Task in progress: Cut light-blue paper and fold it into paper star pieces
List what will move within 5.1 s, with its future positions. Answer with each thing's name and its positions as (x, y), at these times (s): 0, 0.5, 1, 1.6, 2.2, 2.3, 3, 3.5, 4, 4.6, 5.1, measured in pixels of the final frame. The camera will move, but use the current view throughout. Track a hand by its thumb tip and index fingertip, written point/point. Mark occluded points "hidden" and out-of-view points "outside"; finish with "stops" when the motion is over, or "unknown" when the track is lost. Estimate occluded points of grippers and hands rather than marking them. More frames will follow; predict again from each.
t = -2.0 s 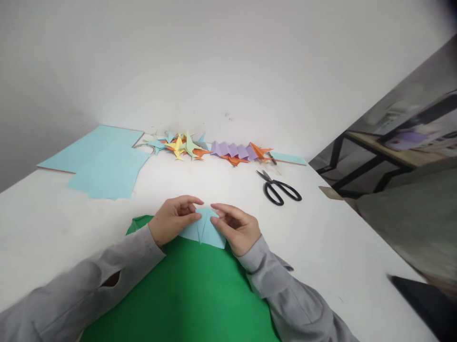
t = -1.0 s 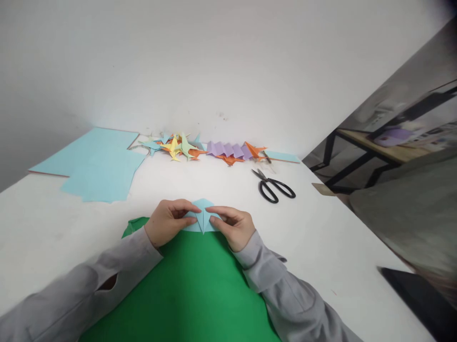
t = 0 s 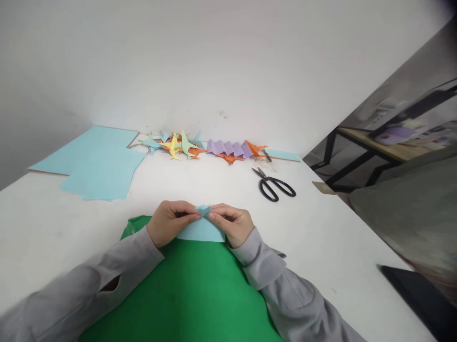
folded light-blue paper piece: (203, 226) (204, 227) (203, 229) (204, 231) (205, 231) (205, 231) (204, 238) (203, 252) (202, 263) (204, 242) (207, 224)
left hand: (203, 217)/(202, 217) (201, 207)/(203, 214) (203, 213)/(201, 219) (204, 224)/(200, 221) (202, 208)/(195, 221) (203, 209)/(196, 221) (203, 224)/(192, 233) (207, 238)/(186, 238) (207, 250)/(183, 243) (208, 232)/(184, 235) (201, 211)/(201, 213)
right hand: (207, 214)/(206, 215) (207, 213)/(209, 214) (206, 215)/(208, 210) (207, 214)/(208, 214) (204, 221)/(208, 214) (204, 221)/(208, 214) (201, 221)/(216, 232) (196, 233)/(213, 240) (210, 212)/(214, 244) (200, 225)/(220, 237) (238, 201)/(208, 217)

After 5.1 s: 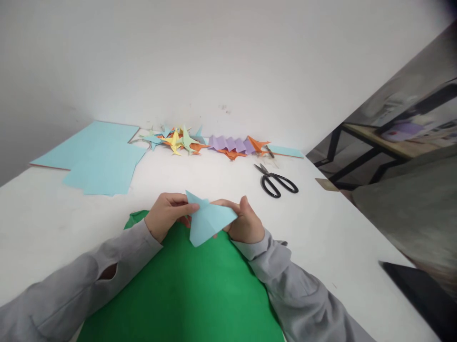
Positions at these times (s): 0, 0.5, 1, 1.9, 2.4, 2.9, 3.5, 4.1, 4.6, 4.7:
folded light-blue paper piece: (208, 218) (212, 212) (216, 211) (217, 212) (219, 212) (221, 214) (215, 213) stops
left hand: (202, 205)/(201, 207) (204, 210)/(202, 209) (205, 211)/(205, 208) (205, 220)/(208, 217) (208, 220)/(203, 224) (209, 220)/(207, 221) (210, 221)/(201, 220) (211, 220)/(206, 220) stops
right hand: (239, 195)/(209, 212) (205, 210)/(203, 210) (206, 214)/(204, 205) (209, 211)/(203, 212) (202, 217)/(204, 213) (202, 220)/(209, 219) (209, 210)/(212, 220) (206, 212)/(210, 220) (202, 219)/(210, 223) (202, 219)/(211, 224)

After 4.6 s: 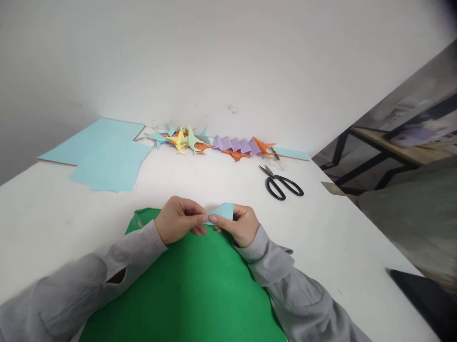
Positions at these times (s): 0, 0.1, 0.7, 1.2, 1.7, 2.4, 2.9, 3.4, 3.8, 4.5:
folded light-blue paper piece: (220, 213) (220, 213) (220, 213) (215, 207) (214, 206) (218, 213) (216, 215) (215, 218) (216, 209) (215, 210)
left hand: (215, 220)/(210, 221) (214, 219)/(210, 220) (211, 218)/(210, 219) (211, 213)/(205, 213) (212, 211)/(203, 210) (213, 221)/(206, 219) (213, 231)/(208, 219) (209, 228)/(209, 220) (210, 221)/(202, 209) (214, 219)/(204, 208)
right hand: (207, 218)/(215, 223) (207, 219)/(215, 224) (205, 223)/(215, 223) (208, 218)/(216, 218) (210, 216)/(220, 216) (206, 217)/(213, 222) (205, 219)/(210, 223) (204, 220)/(208, 225) (213, 208)/(220, 216) (212, 211)/(217, 216)

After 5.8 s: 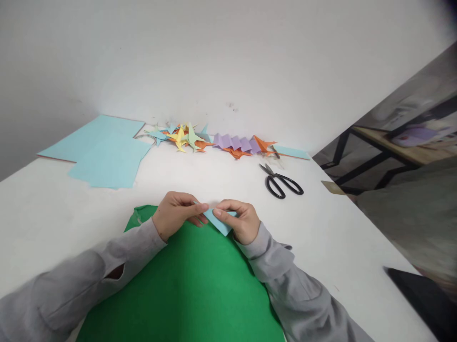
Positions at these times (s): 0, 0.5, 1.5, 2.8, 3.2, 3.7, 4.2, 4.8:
folded light-blue paper piece: (217, 219) (216, 219) (215, 232) (211, 221) (210, 214) (213, 205) stops
left hand: (212, 206)/(207, 213) (203, 186)/(204, 215) (218, 221)/(209, 230) (211, 211)/(199, 223) (209, 204)/(200, 216) (211, 214)/(208, 220) (210, 213)/(206, 223) (208, 215)/(201, 224)
right hand: (212, 211)/(214, 214) (212, 210)/(215, 213) (209, 215)/(211, 221) (217, 206)/(220, 225) (221, 202)/(215, 221) (209, 215)/(212, 213) (207, 215)/(210, 220) (210, 218)/(213, 224)

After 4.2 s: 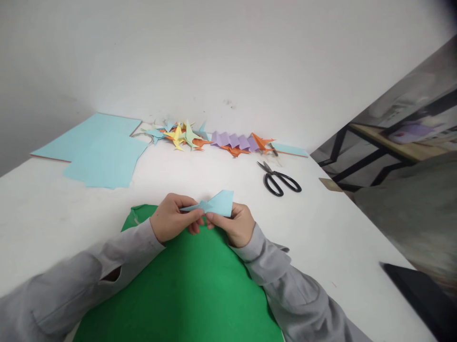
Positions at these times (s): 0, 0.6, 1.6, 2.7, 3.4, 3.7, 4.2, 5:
folded light-blue paper piece: (215, 204) (215, 204) (209, 211) (213, 211) (214, 211) (213, 210) (211, 213) (210, 205)
left hand: (209, 211)/(205, 222) (206, 214)/(200, 223) (206, 206)/(199, 219) (203, 191)/(200, 216) (210, 206)/(201, 216) (207, 205)/(199, 218) (196, 184)/(196, 214) (206, 207)/(204, 195)
right hand: (206, 214)/(209, 219) (208, 216)/(212, 222) (213, 215)/(204, 212) (206, 212)/(208, 214) (208, 210)/(210, 215) (207, 209)/(209, 217) (207, 211)/(207, 218) (220, 202)/(214, 188)

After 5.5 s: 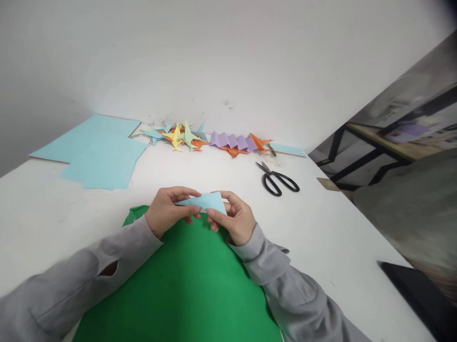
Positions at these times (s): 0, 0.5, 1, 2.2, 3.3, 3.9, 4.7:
folded light-blue paper piece: (209, 202) (212, 205) (209, 205) (206, 203) (213, 206) (212, 212) (212, 211)
left hand: (204, 210)/(201, 197) (206, 207)/(201, 209) (208, 213)/(201, 215) (204, 202)/(197, 208) (206, 196)/(200, 200) (213, 212)/(203, 224) (208, 210)/(206, 195)
right hand: (206, 211)/(211, 199) (203, 210)/(207, 216) (206, 205)/(206, 209) (211, 204)/(204, 202) (208, 209)/(208, 200) (205, 209)/(206, 211) (209, 204)/(207, 199)

